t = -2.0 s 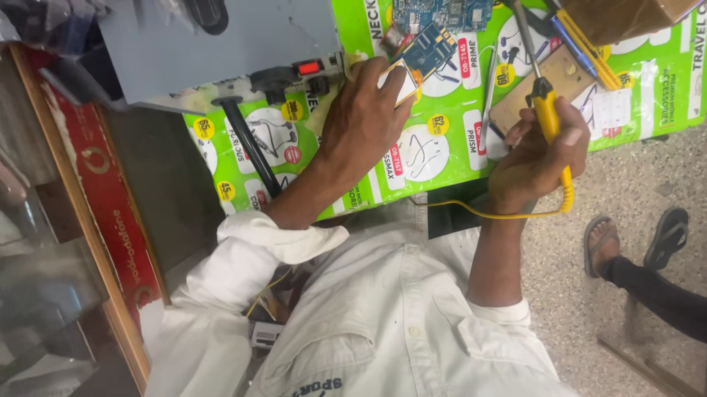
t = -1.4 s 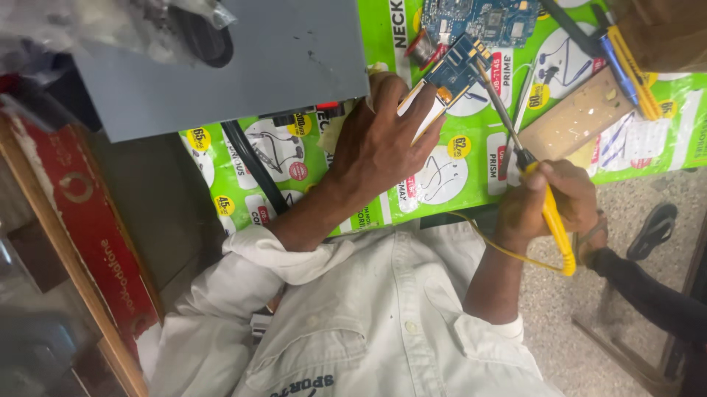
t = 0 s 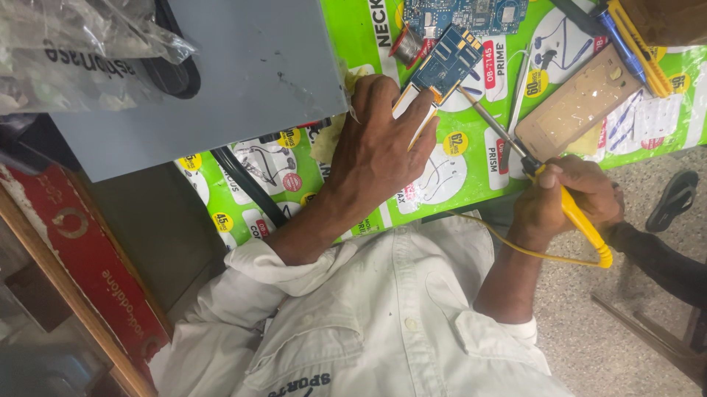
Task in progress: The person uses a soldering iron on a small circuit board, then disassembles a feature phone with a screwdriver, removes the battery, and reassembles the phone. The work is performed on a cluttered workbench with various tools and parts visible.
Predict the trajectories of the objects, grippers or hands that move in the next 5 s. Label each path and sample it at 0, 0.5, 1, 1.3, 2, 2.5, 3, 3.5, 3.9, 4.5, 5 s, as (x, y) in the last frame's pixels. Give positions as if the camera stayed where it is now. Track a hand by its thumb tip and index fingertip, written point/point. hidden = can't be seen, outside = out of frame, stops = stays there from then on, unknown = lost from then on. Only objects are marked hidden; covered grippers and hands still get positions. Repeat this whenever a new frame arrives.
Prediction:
right hand: (551, 164)/(551, 176) (541, 170)/(546, 176) (539, 171)/(547, 176) (544, 170)/(551, 176) (540, 172)/(546, 177) (549, 169)/(555, 176) (538, 171)/(547, 177) (542, 170)/(550, 176) (540, 170)/(551, 180) (552, 170)/(561, 177) (542, 170)/(552, 178)

